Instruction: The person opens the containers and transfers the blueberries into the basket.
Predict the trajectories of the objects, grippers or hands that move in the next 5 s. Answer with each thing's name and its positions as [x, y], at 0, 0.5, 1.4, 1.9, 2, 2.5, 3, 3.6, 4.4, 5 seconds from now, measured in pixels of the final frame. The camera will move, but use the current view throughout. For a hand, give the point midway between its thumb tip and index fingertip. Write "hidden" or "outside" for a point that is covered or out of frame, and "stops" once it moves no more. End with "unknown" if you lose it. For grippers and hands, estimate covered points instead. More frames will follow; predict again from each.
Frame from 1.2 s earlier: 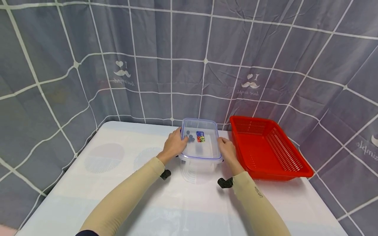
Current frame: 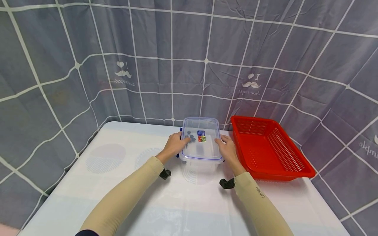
clear plastic lid with blue rim: [201, 138] [202, 135] [198, 130] [184, 129] [181, 128] [169, 129] [159, 130] [152, 133] [147, 142] [147, 146]
left hand: [186, 136] [186, 130] [179, 125] [164, 123] [161, 123] [149, 124] [140, 126] [133, 130] [129, 139] [129, 142]
right hand: [217, 137] [218, 135] [214, 129] [199, 127] [196, 127] [185, 129] [177, 133] [167, 135] [161, 146] [160, 150]

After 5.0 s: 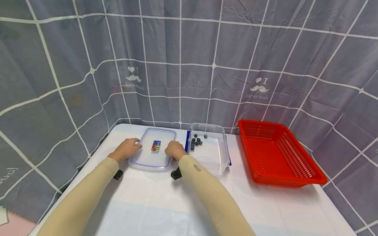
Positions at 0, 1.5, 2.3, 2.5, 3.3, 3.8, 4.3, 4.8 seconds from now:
left hand: [137, 143] [159, 137] [186, 137] [189, 138] [189, 136] [189, 138] stops
right hand: [167, 151] [172, 141] [193, 136] [196, 136] [201, 138] [193, 154] [191, 160] [192, 161]

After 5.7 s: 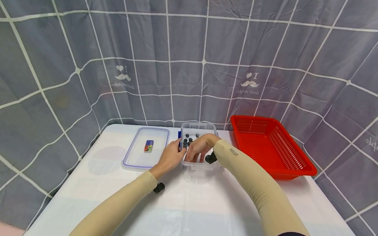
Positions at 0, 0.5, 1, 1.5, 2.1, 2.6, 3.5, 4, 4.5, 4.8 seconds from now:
right hand: [185, 164] [185, 162] [184, 151] [186, 144] [192, 135] [196, 135] [192, 142] stops

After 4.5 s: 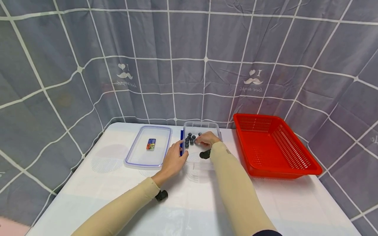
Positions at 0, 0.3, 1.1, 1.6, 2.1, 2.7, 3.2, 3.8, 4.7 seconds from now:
blueberry: [196, 142] [196, 141] [194, 133] [201, 127] [211, 124] [228, 119] [243, 125] [255, 135] [257, 149]
right hand: [194, 142] [194, 142] [193, 133] [199, 126] [210, 124] [227, 120] [243, 124] [253, 135] [261, 143]

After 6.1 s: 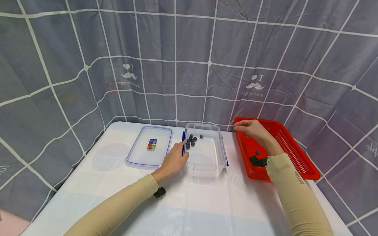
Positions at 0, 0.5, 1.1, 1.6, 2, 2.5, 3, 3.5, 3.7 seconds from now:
right hand: [233, 128] [216, 128] [195, 129] [193, 130] [193, 132] [196, 134] [197, 134] [200, 136] [200, 138]

